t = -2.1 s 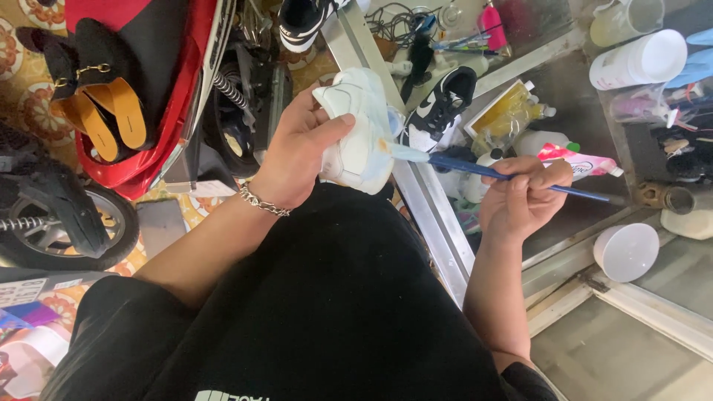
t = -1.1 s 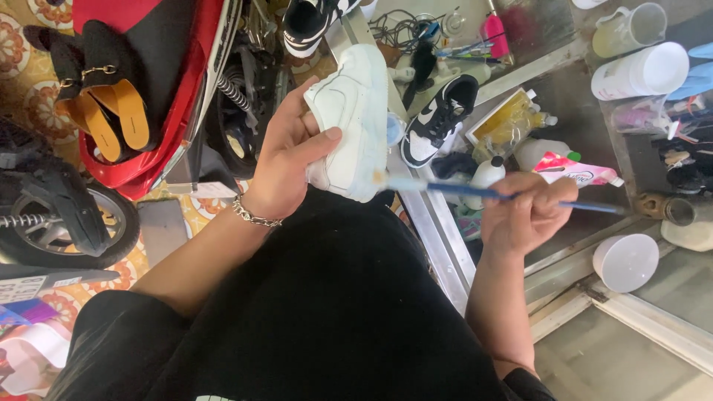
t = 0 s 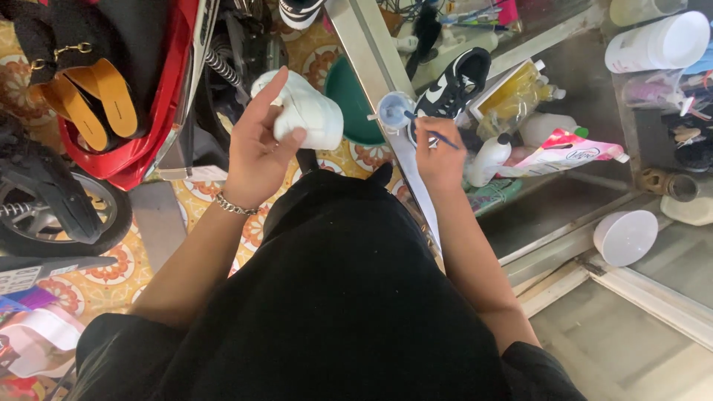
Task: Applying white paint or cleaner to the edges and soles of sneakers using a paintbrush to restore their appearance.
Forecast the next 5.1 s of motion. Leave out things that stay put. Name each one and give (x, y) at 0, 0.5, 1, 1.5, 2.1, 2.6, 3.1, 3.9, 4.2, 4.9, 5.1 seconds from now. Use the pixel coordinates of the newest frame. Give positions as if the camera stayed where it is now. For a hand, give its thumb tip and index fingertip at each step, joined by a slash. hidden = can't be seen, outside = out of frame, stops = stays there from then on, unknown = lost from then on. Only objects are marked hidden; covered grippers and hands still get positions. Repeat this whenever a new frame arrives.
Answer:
white sneaker: (303, 111) (312, 103) (366, 108) (399, 126) (410, 136) (414, 137) (412, 142) (355, 96) (315, 83) (309, 69) (339, 70)
blue-handled paintbrush: (429, 130) (455, 125) (503, 159) (525, 192) (545, 199) (545, 212) (542, 185) (533, 141) (430, 131) (476, 130) (509, 133)
left hand: (301, 129)/(283, 76) (308, 121)/(301, 79) (350, 103)/(347, 46) (385, 101)/(391, 39) (398, 114)/(405, 46) (395, 115)/(403, 49) (391, 126)/(403, 68) (347, 136)/(352, 75) (307, 116)/(335, 107) (293, 20)/(304, 19) outside
right hand: (420, 123)/(421, 124) (455, 113)/(462, 119) (542, 168)/(554, 176) (557, 205)/(573, 210) (580, 214)/(595, 228) (592, 224)/(599, 232) (597, 188)/(588, 209) (557, 137)/(566, 154) (416, 122)/(418, 127) (497, 128)/(498, 135) (543, 143)/(547, 150)

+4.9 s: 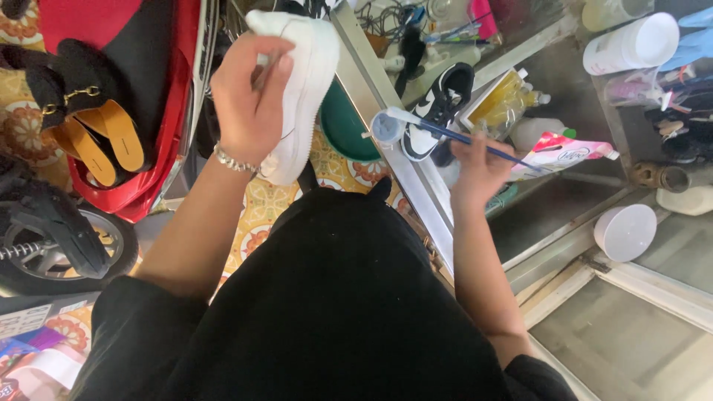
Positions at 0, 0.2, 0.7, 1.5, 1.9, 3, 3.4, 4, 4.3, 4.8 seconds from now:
white sneaker: (299, 95) (327, 94) (384, 132) (395, 145) (394, 145) (377, 148) (373, 133) (271, 79) (265, 74) (329, 84)
blue-handled paintbrush: (462, 138) (491, 139) (553, 151) (561, 200) (561, 196) (563, 183) (560, 153) (411, 144) (428, 128) (489, 132)
left hand: (281, 53)/(291, 52) (324, 27)/(332, 9) (418, 53)/(432, 33) (435, 68)/(452, 46) (435, 72)/(454, 51) (412, 77)/(428, 56) (398, 61)/(411, 39) (277, 103)/(286, 70) (271, 89)/(279, 75) (297, 32)/(317, 6)
right hand: (481, 135)/(483, 141) (524, 146)/(528, 152) (581, 171)/(595, 178) (589, 209)/(602, 222) (595, 206)/(600, 217) (602, 194)/(605, 205) (601, 168)/(600, 180) (399, 139)/(405, 142) (423, 119)/(432, 123) (523, 131)/(523, 145)

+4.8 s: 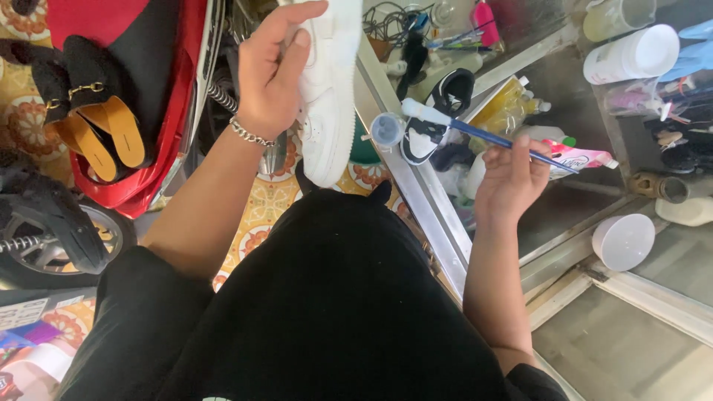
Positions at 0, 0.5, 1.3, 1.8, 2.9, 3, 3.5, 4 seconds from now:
white sneaker: (330, 84) (408, 114) (414, 124) (406, 129) (392, 125) (391, 123) (367, 127) (305, 82)
blue-handled paintbrush: (488, 136) (510, 161) (524, 182) (524, 198) (523, 182) (529, 173) (511, 161) (464, 139)
left hand: (299, 32)/(320, 7) (399, 46)/(415, 41) (411, 61)/(427, 60) (407, 70)/(423, 66) (385, 69)/(401, 69) (381, 70)/(400, 69) (359, 74)/(376, 74) (307, 82)/(286, 14)
right hand: (522, 136)/(522, 149) (546, 175)/(558, 181) (556, 194)/(570, 199) (561, 209)/(573, 214) (563, 190)/(569, 197) (574, 182)/(577, 193) (549, 164)/(557, 178) (466, 128)/(478, 134)

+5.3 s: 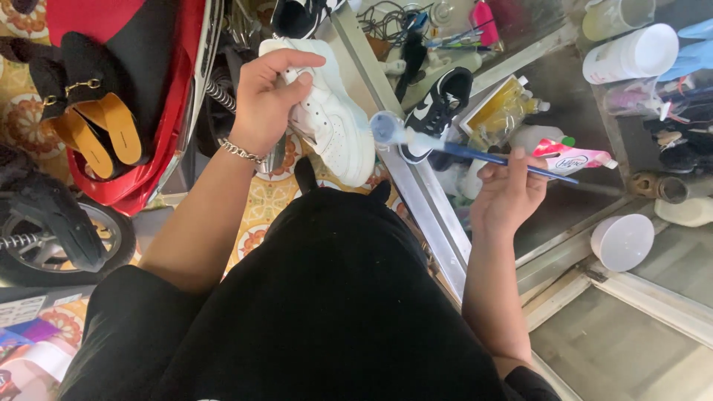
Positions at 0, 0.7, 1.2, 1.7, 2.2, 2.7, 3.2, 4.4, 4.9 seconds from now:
white sneaker: (329, 111) (369, 127) (365, 128) (357, 131) (345, 131) (281, 124) (288, 133) (336, 130) (339, 136)
blue-handled paintbrush: (485, 157) (492, 167) (483, 177) (484, 166) (479, 183) (426, 145) (443, 136) (488, 170) (491, 154)
left hand: (308, 74)/(321, 63) (357, 88)/(364, 87) (355, 89)/(362, 86) (336, 80)/(351, 59) (323, 83)/(338, 59) (256, 98)/(249, 79) (260, 111)/(253, 97) (307, 96)/(310, 81) (315, 102)/(311, 86)
right hand: (521, 148)/(523, 159) (527, 157)/(524, 168) (519, 161)/(517, 171) (525, 156)/(527, 170) (516, 171)/(521, 183) (412, 137)/(412, 138) (453, 127)/(459, 134) (516, 172)/(528, 174) (527, 153)/(537, 156)

